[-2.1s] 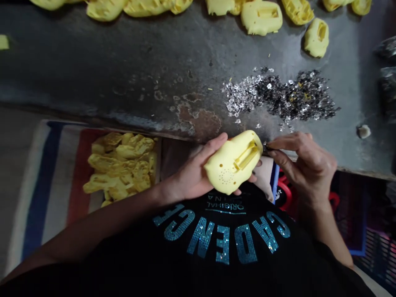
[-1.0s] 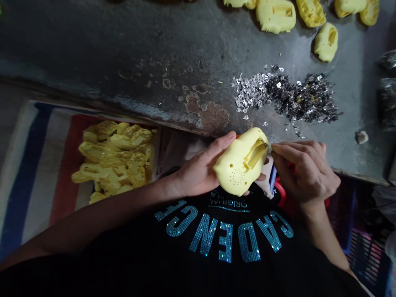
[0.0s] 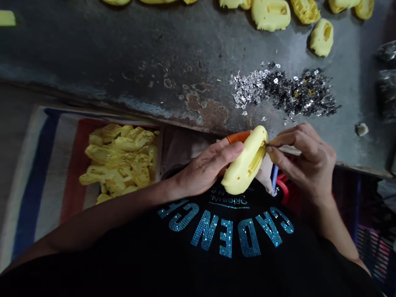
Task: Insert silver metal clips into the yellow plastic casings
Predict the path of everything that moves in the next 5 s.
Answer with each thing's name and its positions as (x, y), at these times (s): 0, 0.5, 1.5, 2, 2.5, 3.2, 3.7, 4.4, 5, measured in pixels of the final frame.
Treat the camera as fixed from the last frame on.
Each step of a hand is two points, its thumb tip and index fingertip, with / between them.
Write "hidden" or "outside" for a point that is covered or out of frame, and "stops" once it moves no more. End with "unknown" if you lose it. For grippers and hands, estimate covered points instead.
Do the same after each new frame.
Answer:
yellow plastic casing: (246, 160) (244, 161) (249, 167) (248, 167) (236, 153) (220, 133) (232, 147) (237, 154) (236, 153)
left hand: (245, 136)/(261, 135) (248, 138)/(261, 136) (251, 158)/(264, 142) (246, 168)/(258, 151) unknown
right hand: (267, 147)/(269, 151) (267, 147)/(271, 153) (261, 157)/(264, 145) (258, 156)/(264, 145) (257, 131)/(253, 128) (264, 119)/(260, 120) (250, 140)/(251, 143) (244, 145)/(251, 138) (238, 141)/(253, 132)

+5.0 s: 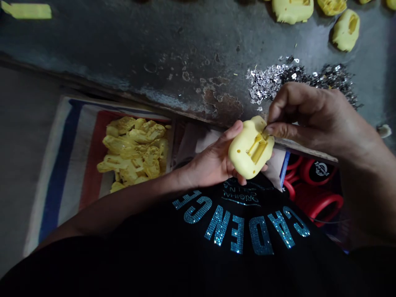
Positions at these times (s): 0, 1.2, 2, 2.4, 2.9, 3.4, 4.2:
yellow plastic casing: (251, 148) (249, 150) (231, 122) (240, 121) (246, 135) (247, 144) (249, 144)
silver metal clip: hidden hidden hidden hidden (271, 127) (261, 134) (263, 139)
left hand: (250, 121)/(270, 135) (252, 149)/(254, 147) (224, 107)/(238, 105) (235, 102)/(248, 108) (245, 110)/(262, 126) (243, 118)/(265, 130) (247, 120)/(263, 130)
right hand: (257, 135)/(272, 127) (257, 146)/(262, 119) (273, 102)/(273, 107) (288, 116)/(282, 116) (275, 133)/(277, 130) (265, 142)/(257, 142) (266, 144)/(257, 148)

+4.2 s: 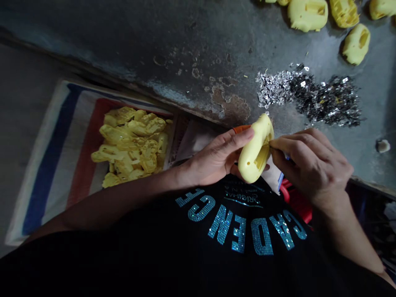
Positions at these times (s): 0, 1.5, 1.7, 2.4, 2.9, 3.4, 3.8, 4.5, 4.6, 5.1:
yellow plastic casing: (256, 148) (263, 155) (264, 155) (261, 155) (258, 154) (261, 156) (263, 158) (262, 160) (262, 160) (257, 160)
silver metal clip: (269, 144) (278, 149) (276, 149) (272, 148) (270, 147) (277, 153) hidden hidden hidden (268, 154)
left hand: (257, 125)/(269, 135) (262, 140)/(268, 141) (268, 147)/(267, 138) (268, 154)/(263, 138) (256, 134)/(272, 136) (263, 147)/(267, 139) (270, 166)/(267, 139) (270, 153)/(266, 142) (269, 153)/(265, 142) (262, 147)/(267, 147)
right hand: (271, 150)/(263, 152) (278, 153)/(285, 156) (278, 153)/(284, 155) (273, 151)/(275, 155) (276, 156)/(267, 151) (280, 155)/(279, 157) (270, 156)/(275, 160) (278, 160)/(281, 159) (278, 159)/(279, 158) (269, 156)/(275, 157)

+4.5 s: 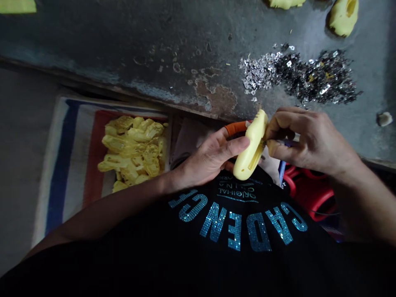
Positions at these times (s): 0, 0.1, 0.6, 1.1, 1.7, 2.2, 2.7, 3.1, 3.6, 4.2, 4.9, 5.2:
yellow plastic casing: (251, 145) (250, 145) (246, 146) (247, 144) (249, 150) (252, 150) (252, 145) (242, 128) (238, 125) (243, 141) (246, 142) (246, 142)
silver metal clip: hidden hidden (258, 139) (260, 140) (267, 145) (268, 142) hidden hidden hidden hidden hidden hidden
silver metal clip: hidden hidden hidden hidden hidden hidden hidden hidden (271, 120) (257, 134) (260, 136) (263, 135)
left hand: (253, 135)/(255, 128) (252, 134)/(255, 128) (245, 130)/(257, 133) (243, 125)/(257, 127) (252, 134)/(257, 133) (254, 128)/(266, 136) (256, 138)/(253, 126) (241, 116)/(240, 113) (235, 104)/(246, 115) (240, 112)/(258, 131) (245, 115)/(263, 127) (245, 118)/(263, 124)
right hand: (269, 144)/(271, 143) (268, 143)/(269, 142) (259, 141)/(265, 141) (261, 144)/(262, 143) (260, 151)/(272, 147) (263, 154)/(272, 145) (257, 145)/(264, 146) (282, 118)/(276, 118) (275, 122)/(272, 124) (262, 137)/(255, 139) (266, 141)/(259, 138) (272, 138)/(262, 136)

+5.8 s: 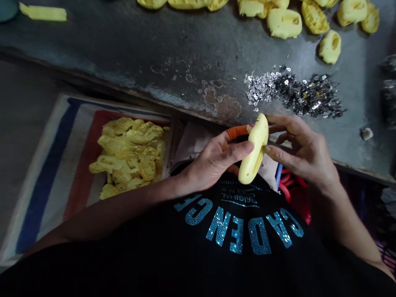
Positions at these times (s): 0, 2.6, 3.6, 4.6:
yellow plastic casing: (187, 3) outside (256, 135) (254, 142)
right hand: (261, 149)/(262, 120) (213, 22)/(226, 45) (301, 132)/(297, 133) (303, 140)/(301, 138)

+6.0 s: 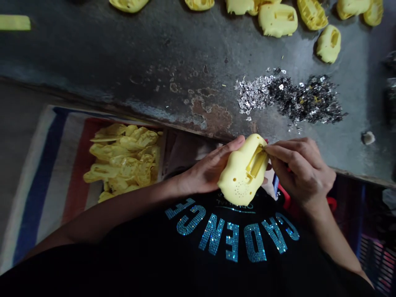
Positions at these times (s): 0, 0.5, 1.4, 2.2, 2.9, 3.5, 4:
yellow plastic casing: (244, 170) (247, 171) (224, 135) (208, 119) (224, 143) (233, 156) (234, 156)
silver metal clip: hidden hidden hidden hidden (248, 151) (243, 140) (240, 143)
left hand: (259, 136)/(272, 143) (253, 152)/(263, 139) (220, 170)/(225, 114) (196, 124)/(215, 114) (209, 133)/(237, 132) (219, 139)/(251, 144) (221, 146)/(248, 138)
right hand: (269, 153)/(263, 149) (260, 158)/(263, 146) (265, 145)/(263, 140) (252, 137)/(247, 136) (251, 148)/(252, 150) (244, 141)/(244, 142) (247, 141)/(245, 149)

